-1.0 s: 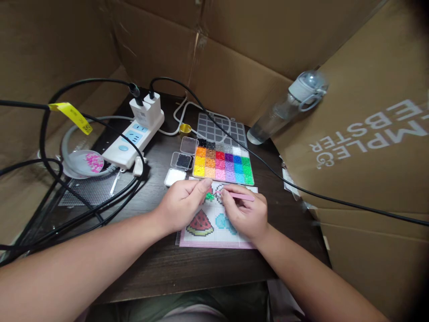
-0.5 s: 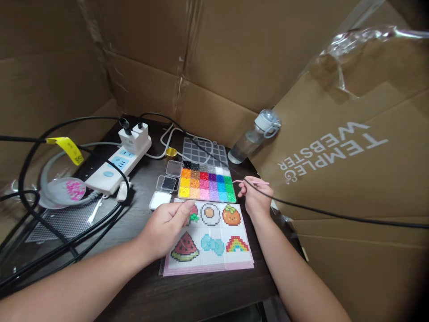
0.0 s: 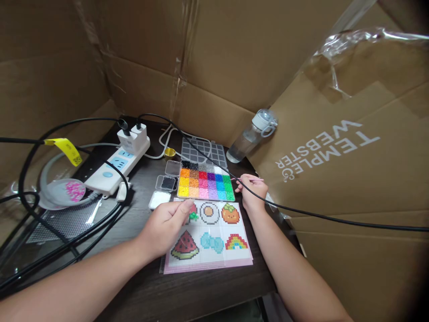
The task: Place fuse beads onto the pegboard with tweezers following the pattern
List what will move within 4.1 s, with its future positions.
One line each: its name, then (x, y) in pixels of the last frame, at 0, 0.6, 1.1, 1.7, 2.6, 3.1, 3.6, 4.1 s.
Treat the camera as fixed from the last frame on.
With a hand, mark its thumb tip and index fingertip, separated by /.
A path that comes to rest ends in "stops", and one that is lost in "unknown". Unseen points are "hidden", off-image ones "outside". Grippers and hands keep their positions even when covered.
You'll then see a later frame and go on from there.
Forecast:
pink tweezers: (249, 180) (234, 197) (222, 205) (216, 204) stops
right hand: (241, 176)/(240, 177) (223, 193)/(224, 192) (210, 206)/(209, 203) (209, 207)/(206, 205) (208, 211)/(205, 210) stops

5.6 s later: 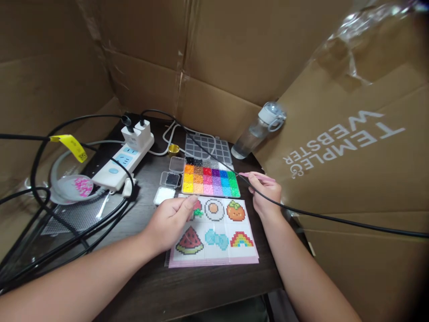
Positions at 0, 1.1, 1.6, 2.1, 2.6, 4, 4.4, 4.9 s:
pink tweezers: (257, 178) (219, 201) (219, 201) (243, 184) hidden (218, 206) (216, 208) (249, 181)
right hand: (249, 175)/(245, 176) (211, 203)/(208, 204) (211, 203)/(208, 205) (235, 182)/(232, 183) unknown

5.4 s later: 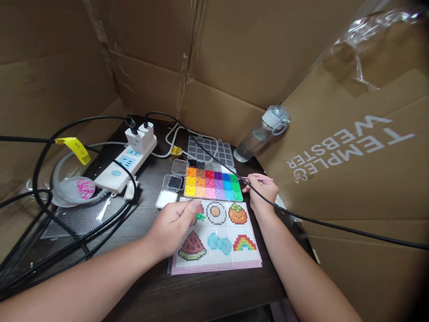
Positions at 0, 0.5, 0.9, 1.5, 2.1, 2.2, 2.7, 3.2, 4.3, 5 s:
pink tweezers: (257, 179) (251, 187) (223, 205) (219, 207) (218, 208) (219, 208) (247, 187) (258, 179) (219, 208) (219, 209)
right hand: (249, 176)/(249, 176) (241, 182)/(243, 183) (211, 206)/(212, 203) (213, 209)/(210, 209) (212, 210)/(209, 210) (211, 210)/(208, 210) (241, 186)/(239, 187) (250, 174)/(249, 176) (210, 210)/(207, 211) (210, 209)/(208, 210)

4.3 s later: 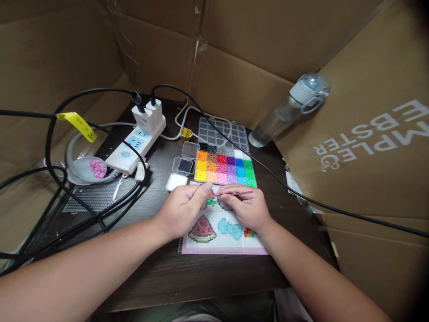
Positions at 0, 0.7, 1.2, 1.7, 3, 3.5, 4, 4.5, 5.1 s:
pink tweezers: (231, 194) (231, 195) (276, 170) hidden (231, 198) (248, 184) (251, 183) (255, 183) (230, 198)
right hand: (221, 195)/(218, 196) (221, 194)/(219, 196) (268, 163)/(263, 166) unknown

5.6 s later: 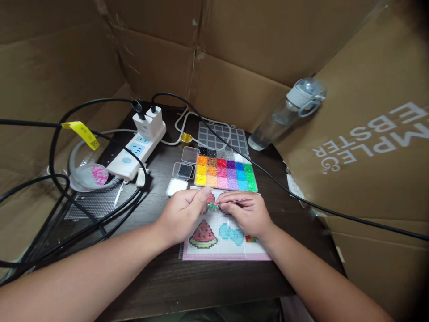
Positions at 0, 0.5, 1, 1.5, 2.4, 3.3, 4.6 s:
pink tweezers: (230, 202) (278, 172) (276, 170) (276, 169) (259, 184) (233, 202) (234, 201)
right hand: (221, 204)/(218, 204) (267, 168)/(264, 170) (266, 164)/(266, 166) (266, 163)/(266, 165) (252, 183)/(250, 183) (225, 202)/(222, 203) (226, 202)/(223, 203)

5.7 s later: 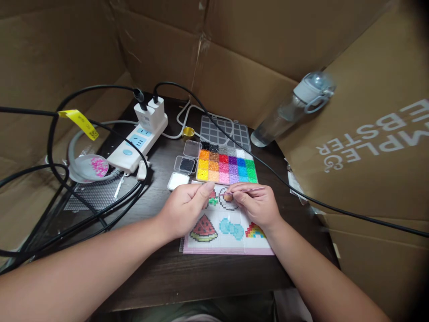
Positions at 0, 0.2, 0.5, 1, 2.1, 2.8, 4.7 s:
pink tweezers: (243, 191) (264, 174) (277, 166) (276, 166) (234, 196) (234, 196) hidden
right hand: (232, 192)/(229, 195) (259, 172)/(255, 174) (269, 160)/(268, 162) (268, 160)/(268, 165) (225, 195)/(222, 198) (226, 195)/(223, 198) unknown

